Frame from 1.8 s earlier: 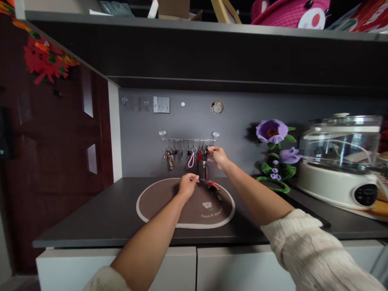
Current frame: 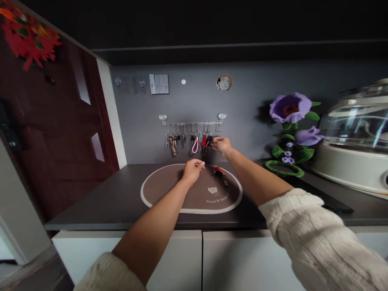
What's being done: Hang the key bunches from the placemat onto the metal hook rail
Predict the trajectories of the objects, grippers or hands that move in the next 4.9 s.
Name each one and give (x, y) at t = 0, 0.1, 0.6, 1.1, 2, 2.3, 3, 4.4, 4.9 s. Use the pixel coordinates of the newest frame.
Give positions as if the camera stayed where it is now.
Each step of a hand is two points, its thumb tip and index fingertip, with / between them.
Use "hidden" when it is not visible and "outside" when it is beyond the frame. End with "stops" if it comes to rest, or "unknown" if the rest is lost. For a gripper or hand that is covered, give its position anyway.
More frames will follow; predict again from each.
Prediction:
silver keys with black fob: (225, 180) (225, 180) (225, 180) (225, 180) (218, 179) (216, 176) (215, 173) (219, 137) (217, 139)
left hand: (205, 163)/(205, 165) (205, 163)/(205, 166) (210, 171)/(211, 171) (214, 177)/(214, 176) (208, 168)/(210, 169) (208, 165)/(210, 166) (209, 162)/(209, 163) (207, 164)/(207, 170) (207, 164)/(207, 170)
right hand: (213, 141)/(213, 140) (214, 143)/(214, 142) (219, 159)/(218, 157) (223, 166)/(221, 165) (220, 166)/(218, 163) (216, 165)/(215, 164) (214, 165)/(213, 165) (219, 132)/(219, 132) (218, 132)/(219, 133)

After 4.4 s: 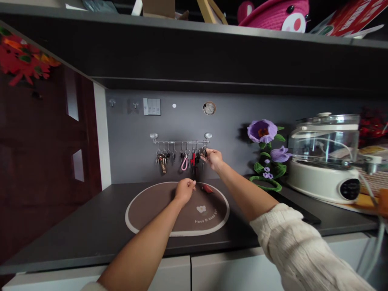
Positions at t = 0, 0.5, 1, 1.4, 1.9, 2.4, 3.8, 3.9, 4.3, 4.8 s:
small key bunch with red tag: (207, 189) (207, 189) (207, 189) (207, 189) (207, 189) (203, 187) (198, 185) (197, 184) (198, 182) (204, 180)
left hand: (195, 181)/(195, 187) (195, 181)/(195, 187) (195, 181)/(195, 187) (195, 182)/(195, 186) (195, 186)/(196, 186) (194, 186)/(195, 187) (196, 180)/(197, 181) stops
right hand: (205, 150)/(206, 150) (205, 150)/(205, 150) (205, 154)/(205, 154) (206, 161)/(207, 160) (206, 177)/(205, 176) (204, 186)/(200, 186) (199, 181)/(198, 180) (199, 180)/(198, 179) (200, 179)/(199, 179) (205, 173)/(206, 175)

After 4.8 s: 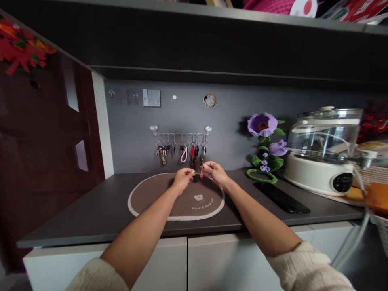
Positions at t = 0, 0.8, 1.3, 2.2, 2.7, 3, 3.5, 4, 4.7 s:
key bunch with brown leather strap: (196, 157) (196, 157) (196, 157) (196, 157) (196, 157) (196, 157) (196, 157) (198, 151) (200, 143)
silver keys with black fob: (204, 150) (204, 150) (204, 150) (204, 150) (204, 150) (204, 150) (204, 150) (201, 147) (203, 131)
small key bunch with red tag: (202, 171) (209, 146) (209, 149) (206, 148) (206, 148) (206, 148) (206, 148) (204, 146) (206, 129)
key bunch with gold pendant: (163, 156) (163, 156) (163, 156) (163, 156) (163, 156) (163, 156) (163, 156) (173, 151) (170, 140)
bunch of silver keys: (158, 151) (158, 151) (158, 151) (158, 151) (158, 151) (158, 151) (158, 151) (165, 148) (162, 136)
black-headed keys on ring: (168, 148) (168, 148) (168, 148) (168, 148) (168, 148) (168, 148) (168, 148) (171, 147) (166, 135)
key bunch with red fob: (192, 152) (192, 152) (192, 152) (192, 152) (192, 152) (192, 152) (192, 152) (193, 150) (197, 135)
left hand: (195, 171)/(195, 172) (196, 174)/(195, 176) (195, 174)/(195, 176) (188, 179)/(180, 165) (175, 209)/(156, 170) (168, 190)/(154, 161) (169, 148)/(158, 143) (175, 146)/(163, 143) (170, 137)/(163, 133)
right hand: (204, 165)/(205, 166) (210, 143)/(210, 143) (209, 146)/(209, 145) (202, 171)/(203, 165) (199, 202)/(214, 168) (199, 186)/(208, 160) (201, 148)/(214, 142) (195, 147)/(208, 142) (199, 132)/(208, 128)

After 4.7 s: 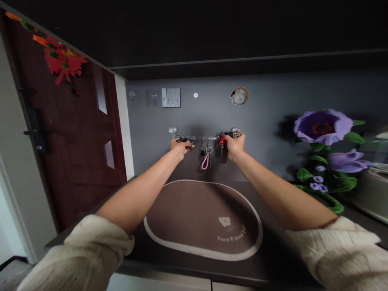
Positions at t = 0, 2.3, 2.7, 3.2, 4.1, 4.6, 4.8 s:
key bunch with brown leather strap: (226, 151) (236, 210) stops
silver keys with black fob: (230, 136) hidden hidden (225, 211) stops
key bunch with gold pendant: (189, 145) hidden hidden (177, 193) stops
bunch of silver keys: (181, 140) hidden hidden (177, 200) stops
black-headed keys on ring: (185, 140) (184, 193) stops
keys with pink loop strap: (206, 160) (189, 199) (189, 202) stops
key bunch with red fob: (222, 141) (221, 200) stops
left hand: (189, 142)/(182, 137) (180, 199)/(184, 197) (177, 197)/(183, 192) (170, 151)/(167, 175) (174, 168)/(171, 177) (171, 182)/(172, 185) (172, 186)/(172, 189)
right hand: (225, 136)/(235, 131) (195, 187)/(196, 191) (212, 201)/(206, 192) (218, 154)/(219, 178) (202, 168)/(200, 176) (182, 181)/(181, 179) (182, 185)/(181, 183)

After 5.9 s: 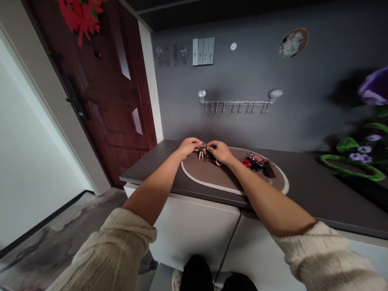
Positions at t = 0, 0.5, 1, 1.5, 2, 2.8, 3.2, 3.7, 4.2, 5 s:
key bunch with gold pendant: (203, 152) (202, 150) (203, 148) (208, 141) (207, 124) stops
left hand: (202, 143)/(203, 144) (203, 140)/(203, 140) (204, 136)/(204, 137) (200, 135)/(199, 142) (198, 136)/(198, 141) (199, 136)/(198, 141) (201, 139)/(202, 142) (205, 151)/(207, 150) (206, 157)/(207, 156) (206, 147)/(206, 149)
right hand: (207, 148)/(206, 148) (205, 144)/(205, 145) (206, 142)/(206, 142) (211, 133)/(211, 134) (210, 113)/(211, 115) (209, 115)/(209, 115) (209, 120)/(209, 119) (214, 138)/(215, 135) (213, 153)/(212, 150) (211, 152)/(211, 152)

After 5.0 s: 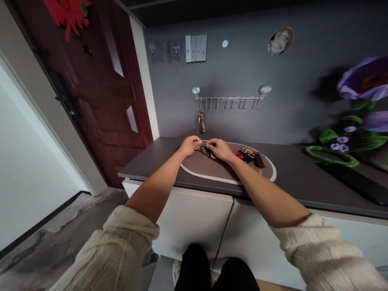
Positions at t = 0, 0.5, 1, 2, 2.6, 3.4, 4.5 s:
bunch of silver keys: (203, 150) (204, 148) (205, 146) (207, 118) stops
right hand: (206, 146)/(206, 146) (205, 143)/(204, 144) (207, 142)/(207, 143) (212, 113)/(212, 113) (209, 109)/(208, 109) (212, 115)/(211, 115) (210, 150)/(209, 151)

